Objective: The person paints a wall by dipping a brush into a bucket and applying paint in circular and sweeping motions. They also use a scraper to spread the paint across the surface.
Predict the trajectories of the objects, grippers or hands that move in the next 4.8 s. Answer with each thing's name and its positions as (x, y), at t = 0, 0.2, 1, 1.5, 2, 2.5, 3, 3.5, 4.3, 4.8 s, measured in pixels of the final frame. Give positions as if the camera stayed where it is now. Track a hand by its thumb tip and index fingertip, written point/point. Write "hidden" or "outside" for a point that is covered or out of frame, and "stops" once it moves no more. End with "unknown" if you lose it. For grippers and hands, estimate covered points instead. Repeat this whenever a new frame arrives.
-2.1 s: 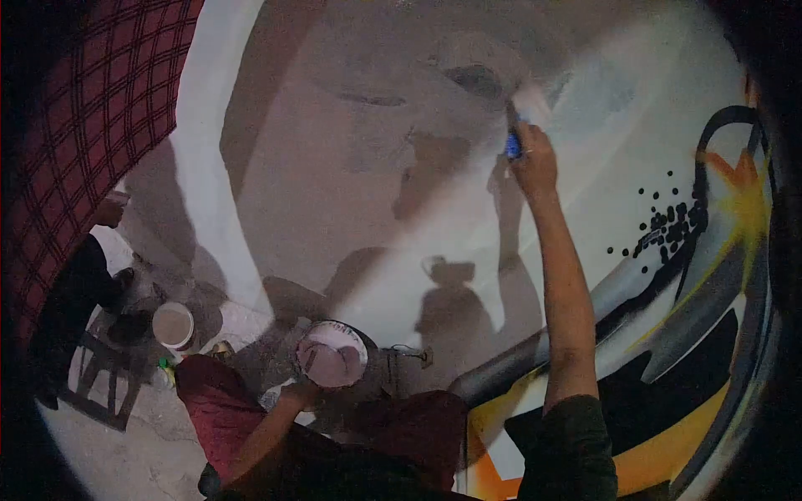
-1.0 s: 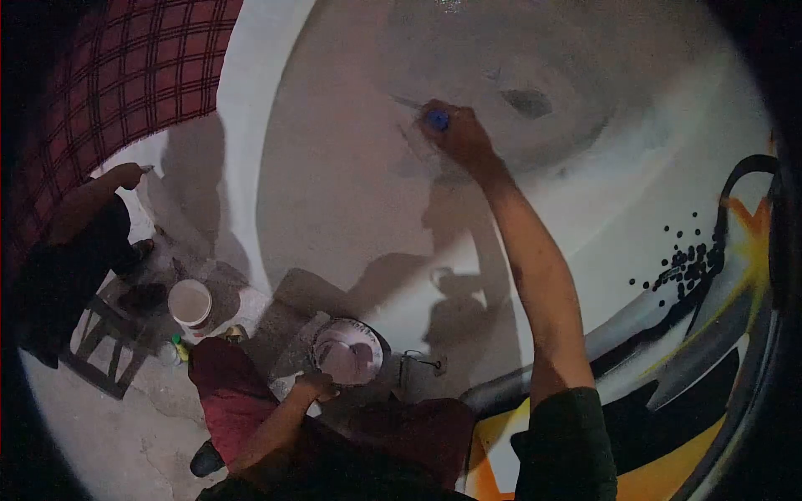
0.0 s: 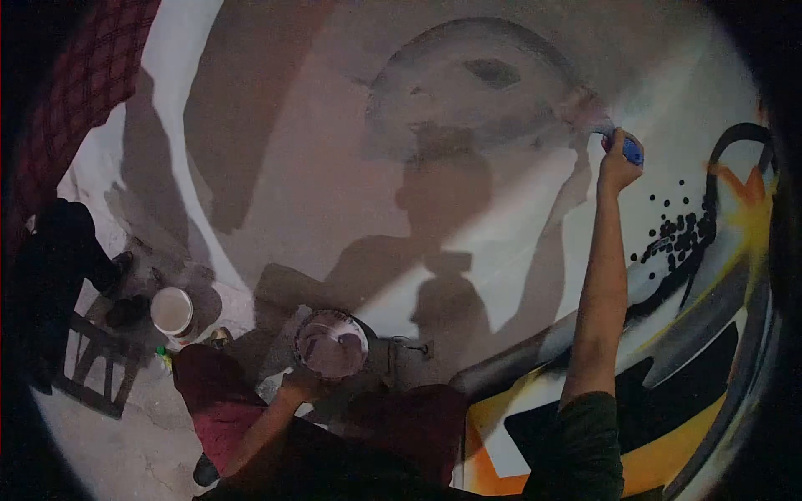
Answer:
wide paintbrush with blue handle: (601, 125) (569, 104) (334, 110) (612, 130) (555, 127) (348, 177) (545, 149) (601, 106) (313, 70) (557, 62)
right hand: (619, 132)/(620, 132) (576, 105)/(581, 104) (338, 127)/(331, 112) (618, 129)/(621, 128) (554, 140)/(559, 132) (348, 202)/(342, 188) (555, 161)/(559, 155) (596, 102)/(603, 106) (300, 98)/(297, 75) (570, 67)/(579, 73)

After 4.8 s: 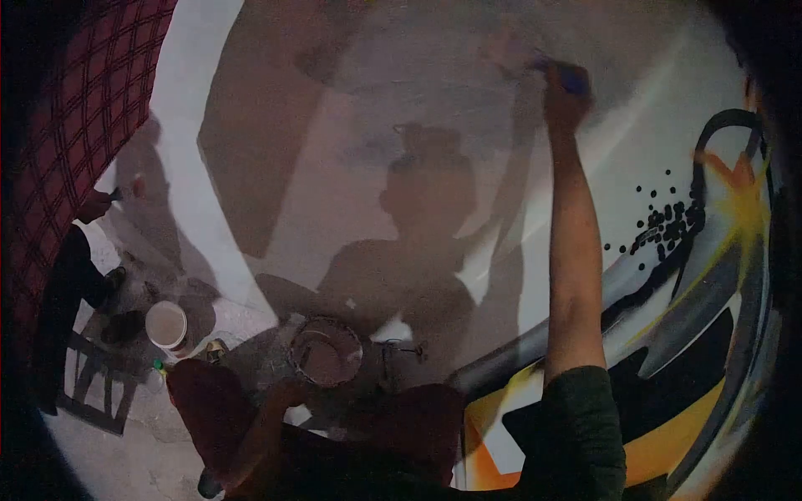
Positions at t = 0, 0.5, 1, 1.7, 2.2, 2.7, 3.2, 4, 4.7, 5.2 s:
wide paintbrush with blue handle: (536, 60) (619, 147) (480, 78) (297, 195) (351, 377) (352, 375) (358, 368) (335, 370) (345, 339) (310, 125)
bucket of pinkish paint: (326, 352) (326, 352) (324, 353) (325, 356) (348, 356) (370, 360) (388, 362) (373, 361) (392, 369) (397, 374)
left hand: (311, 395)/(301, 382) (316, 390)/(308, 378) (316, 397)/(308, 388) (308, 384)/(301, 371) (340, 386)/(332, 371) (334, 370)/(332, 371) (359, 367)/(359, 364) (325, 371)/(325, 363) (338, 356)/(345, 335) (315, 153)/(308, 131)
right hand: (549, 64)/(559, 69) (628, 144)/(630, 148) (474, 91)/(479, 87) (305, 217)/(293, 201) (354, 380)/(357, 373) (349, 376)/(348, 365) (356, 373)/(354, 359) (338, 380)/(337, 357) (351, 380)/(348, 367) (403, 359)/(398, 351)

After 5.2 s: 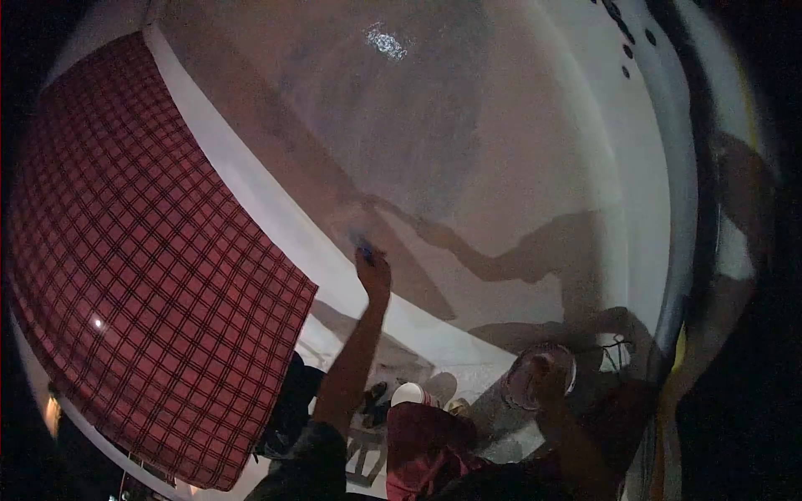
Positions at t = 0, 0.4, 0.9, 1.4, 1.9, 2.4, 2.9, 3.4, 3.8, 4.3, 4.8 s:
wide paintbrush with blue handle: (360, 240) (314, 154) (345, 67) (467, 27) (320, 114) (352, 73) (433, 70) (303, 164) (409, 49) (331, 109) (412, 103)
bucket of pinkish paint: (540, 377) (543, 371) (551, 364) (553, 363) (553, 364) (546, 363) (540, 369) (538, 364) stops
left hand: (375, 251)/(365, 243) (323, 168)/(317, 158) (357, 80)/(341, 69) (453, 51)/(459, 24) (330, 128)/(322, 115) (366, 84)/(353, 75) (410, 88)/(423, 64) (315, 176)/(308, 175) (421, 67)/(413, 62) (335, 126)/(330, 122) (431, 112)/(414, 103)
right hand: (539, 360)/(539, 353) (535, 360)/(544, 352) (539, 358)/(544, 351) (544, 355)/(546, 353) (536, 364)/(539, 363) (534, 370)/(537, 367) (543, 379)/(547, 379) (531, 381)/(534, 379) stops

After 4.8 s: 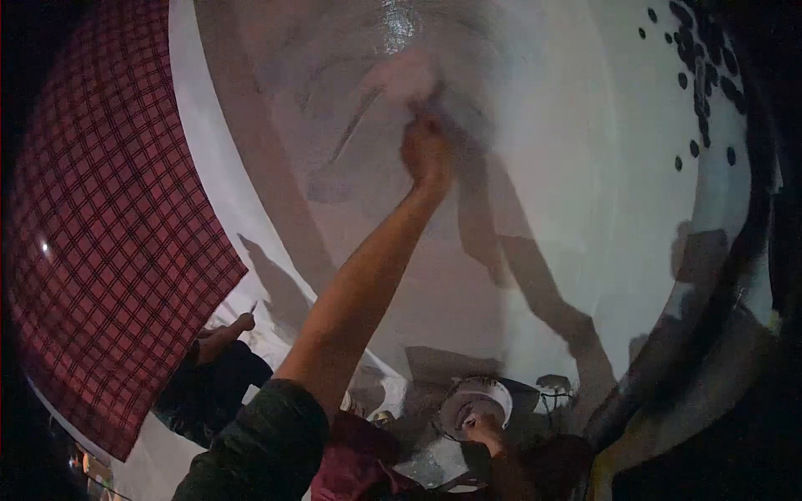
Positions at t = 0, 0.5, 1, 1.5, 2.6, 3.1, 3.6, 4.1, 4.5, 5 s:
wide paintbrush with blue handle: (416, 105) (367, 119) (375, 159) (412, 150) (405, 139) (353, 160) (410, 163) (356, 195) (434, 174) (330, 199)
left hand: (435, 123)/(418, 106) (347, 139)/(364, 118) (395, 159)/(377, 162) (376, 156)/(406, 141) (381, 147)/(409, 134) (367, 180)/(352, 182) (387, 174)/(405, 161) (371, 208)/(364, 201) (419, 202)/(429, 178) (335, 211)/(334, 204)

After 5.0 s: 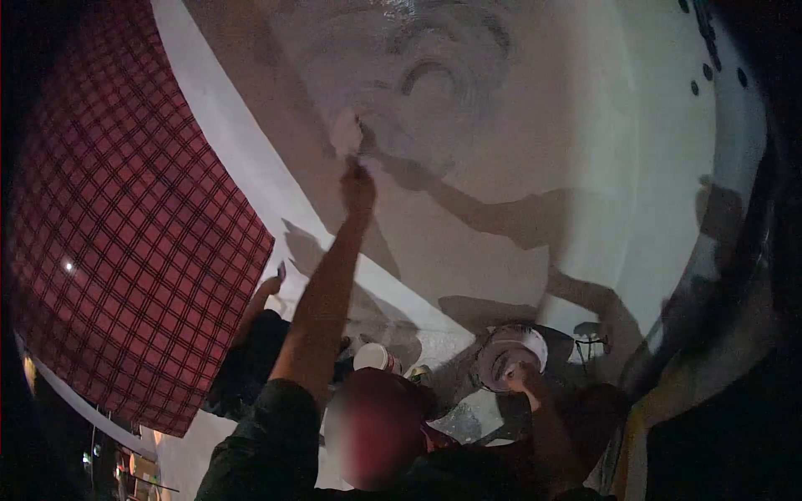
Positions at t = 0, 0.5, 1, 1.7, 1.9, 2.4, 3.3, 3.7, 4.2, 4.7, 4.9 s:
wide paintbrush with blue handle: (351, 153) (443, 147) (342, 148) (351, 114) (345, 137) (450, 115) (499, 131) (385, 93) (442, 121) (332, 98) (349, 139)
left hand: (357, 164)/(355, 158) (428, 168)/(439, 145) (353, 157)/(347, 155) (339, 137)/(347, 118) (359, 151)/(349, 138) (437, 139)/(446, 112) (485, 147)/(500, 121) (373, 118)/(385, 94) (462, 127)/(442, 116) (335, 125)/(334, 111) (365, 159)/(360, 148)

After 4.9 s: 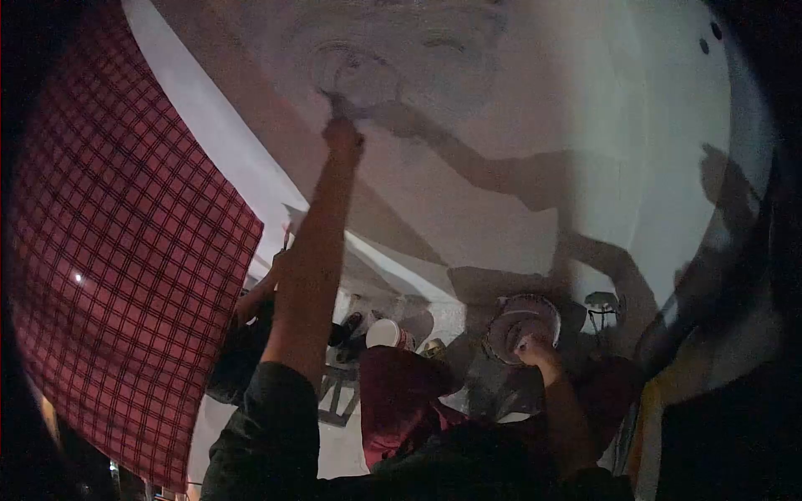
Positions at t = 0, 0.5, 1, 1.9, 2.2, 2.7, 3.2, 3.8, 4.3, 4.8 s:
wide paintbrush with blue handle: (333, 115) (376, 97) (364, 103) hidden hidden hidden hidden (356, 99) (384, 95) (427, 177)
left hand: (352, 133)/(345, 122) (351, 107)/(378, 90) (390, 123)/(385, 114) (352, 128)/(344, 117) (438, 98)/(422, 96) (329, 115)/(333, 91) (438, 75)/(417, 64) (339, 122)/(353, 99) (413, 88)/(397, 93) (421, 206)/(423, 179)

